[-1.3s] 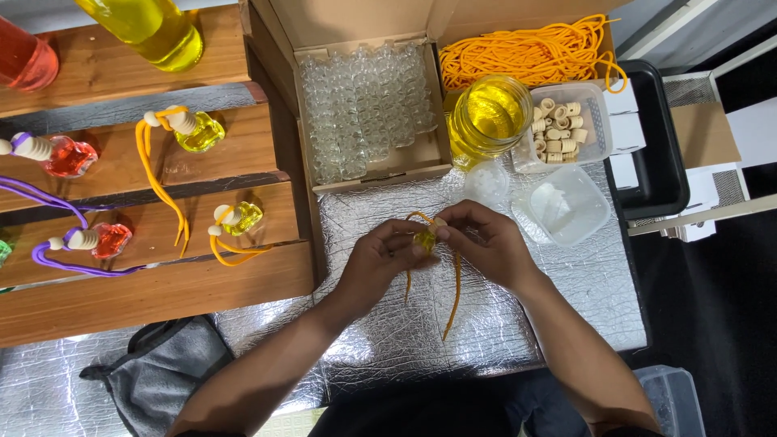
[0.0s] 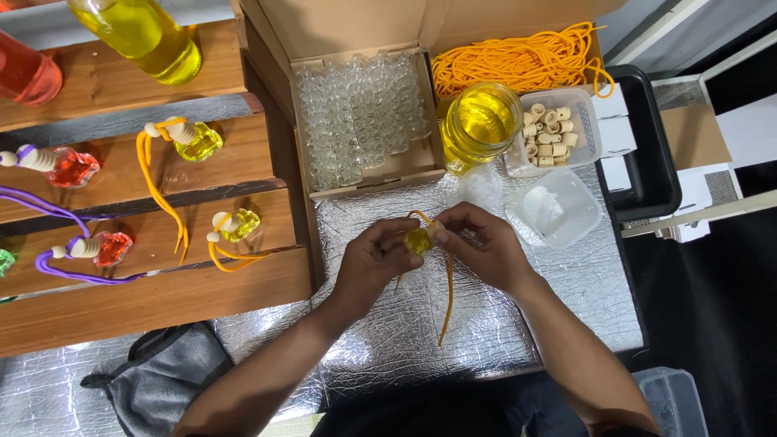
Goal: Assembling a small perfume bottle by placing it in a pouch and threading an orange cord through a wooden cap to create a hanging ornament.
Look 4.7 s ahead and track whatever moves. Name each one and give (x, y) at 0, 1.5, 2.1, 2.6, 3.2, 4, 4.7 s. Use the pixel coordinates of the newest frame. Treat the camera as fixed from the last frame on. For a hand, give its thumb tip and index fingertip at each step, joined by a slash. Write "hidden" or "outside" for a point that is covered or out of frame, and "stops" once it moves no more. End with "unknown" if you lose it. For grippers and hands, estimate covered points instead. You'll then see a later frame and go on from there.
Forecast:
small glass bottle of yellow perfume: (418, 240) (422, 254) (425, 255) (423, 254) (425, 258) (419, 259) (415, 267)
wooden bottle cap: (435, 228) (430, 234) (434, 235) (434, 237) (438, 243) (433, 245) (425, 253)
orange cord: (449, 273) (452, 279) (454, 278) (457, 278) (456, 280) (460, 285) (469, 296)
left hand: (423, 263)/(414, 224) (422, 250)/(427, 239) (417, 250)/(420, 237) (422, 254)/(432, 260) (416, 254)/(440, 272) (431, 274)/(437, 267) (431, 272)/(426, 288)
right hand: (435, 234)/(435, 224) (428, 244)/(420, 227) (434, 243)/(427, 229) (433, 243)/(425, 233) (436, 252)/(429, 237) (435, 253)/(428, 239) (419, 269)/(420, 252)

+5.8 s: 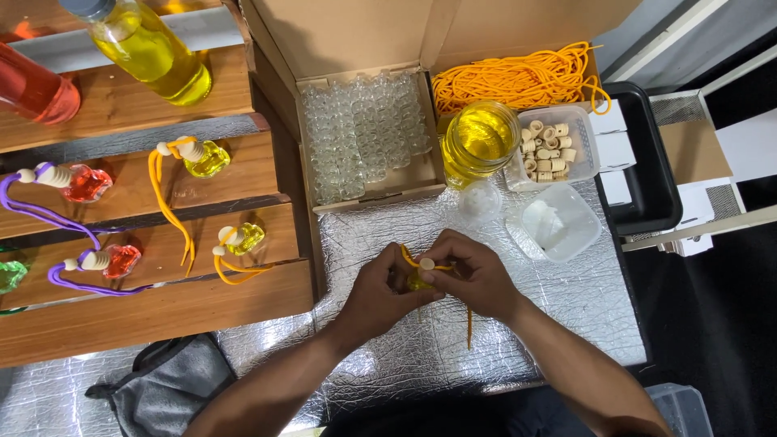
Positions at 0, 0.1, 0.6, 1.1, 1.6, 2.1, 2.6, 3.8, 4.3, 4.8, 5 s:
small glass bottle of yellow perfume: (416, 279) (414, 280) (416, 278) (414, 279) (411, 280) (411, 280) (413, 270) (417, 253) (420, 244) stops
wooden bottle cap: (426, 265) (424, 266) (426, 263) (425, 265) (422, 264) (422, 264) (425, 257) (420, 245) stops
orange cord: (469, 312) (469, 313) (468, 309) (470, 316) (471, 318) (470, 318) (468, 318) (395, 245) (448, 243) stops
left hand: (442, 293)/(411, 281) (441, 292)/(408, 282) (441, 289)/(430, 283) (428, 285)/(423, 299) (425, 278)/(417, 291) (426, 280)/(415, 279) (429, 276)/(417, 270) (402, 290)/(419, 287) (402, 273)/(422, 270) (400, 257)/(413, 256) (414, 263)/(424, 260)
right hand: (423, 277)/(419, 262) (422, 278)/(418, 262) (423, 273)/(415, 260) (423, 277)/(416, 260) (420, 276)/(414, 259) (420, 275)/(414, 256) (421, 268)/(415, 247) (422, 254)/(417, 233) (441, 279)/(442, 279) (468, 312)/(451, 302) (451, 301)/(451, 301)

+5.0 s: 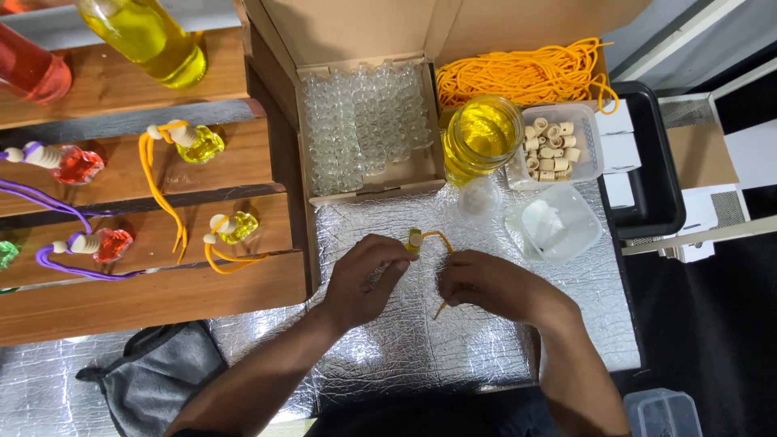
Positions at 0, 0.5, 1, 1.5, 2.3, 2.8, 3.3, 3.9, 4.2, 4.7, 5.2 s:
orange cord: (444, 242) (431, 249) (420, 267) (408, 266) (412, 266) (425, 243) (427, 245) (426, 246) (427, 243) (424, 258) (418, 257)
left hand: (405, 258)/(416, 257) (409, 261)/(415, 252) (411, 268)/(415, 262) (404, 258)/(404, 258) (411, 264)/(416, 256) (411, 269)/(419, 263) (411, 273)/(416, 266) (415, 280)/(420, 275) (415, 277)/(424, 270) (416, 271)/(425, 270) (408, 267)/(419, 268)
right hand: (442, 299)/(443, 299) (440, 263)/(438, 256) (421, 264)/(422, 265) (414, 277)/(413, 273) (412, 281)/(417, 281) (416, 286)/(422, 285) (418, 278)/(416, 276) (424, 266)/(416, 260) (422, 268)/(418, 265) (423, 259)/(420, 258) (425, 256)/(413, 249)

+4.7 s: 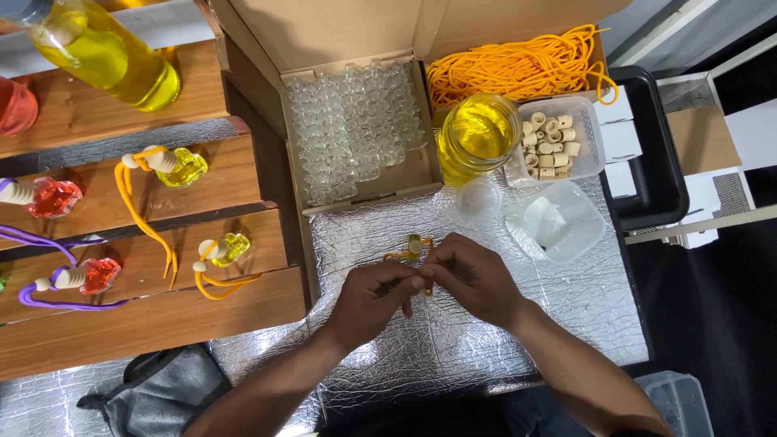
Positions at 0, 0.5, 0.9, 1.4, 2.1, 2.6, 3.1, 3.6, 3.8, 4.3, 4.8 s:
orange cord: (427, 267) (421, 267) (417, 267) (419, 268) (399, 257) (414, 270) (419, 264) (418, 271) stops
left hand: (420, 281)/(429, 279) (411, 277)/(423, 277) (413, 277)/(422, 277) (416, 278)/(425, 273) (417, 276)/(423, 279) (413, 281)/(422, 281) (417, 288)/(423, 287) (397, 273)/(405, 273) (399, 270)/(409, 275) (405, 275)/(411, 281) (404, 274)/(411, 280)
right hand: (427, 269)/(423, 268) (429, 266)/(416, 261) (426, 269)/(415, 260) (423, 269)/(417, 264) (418, 278)/(409, 269) (424, 272)/(418, 268) (430, 280)/(427, 274) (568, 150)/(553, 140) (546, 148)/(542, 144) (549, 135)/(553, 135) (534, 153)/(531, 147)

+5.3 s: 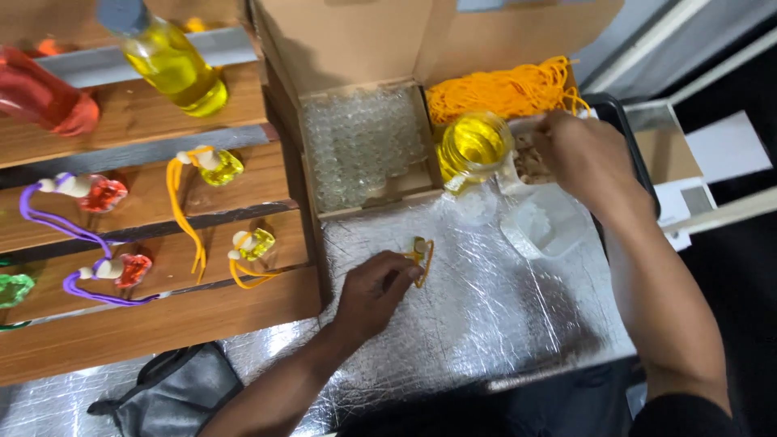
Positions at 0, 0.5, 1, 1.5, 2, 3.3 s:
orange cord: (427, 266) (426, 261) (410, 251) (407, 252) (405, 252) (450, 266)
small wooden bead: hidden (433, 237) (423, 265) (422, 266) (422, 270) (425, 262)
right hand: (539, 141)/(545, 135) (444, 244)/(434, 235) (433, 266)/(417, 253) (429, 266)/(420, 251) (428, 265)/(420, 261) (479, 261)/(481, 262)

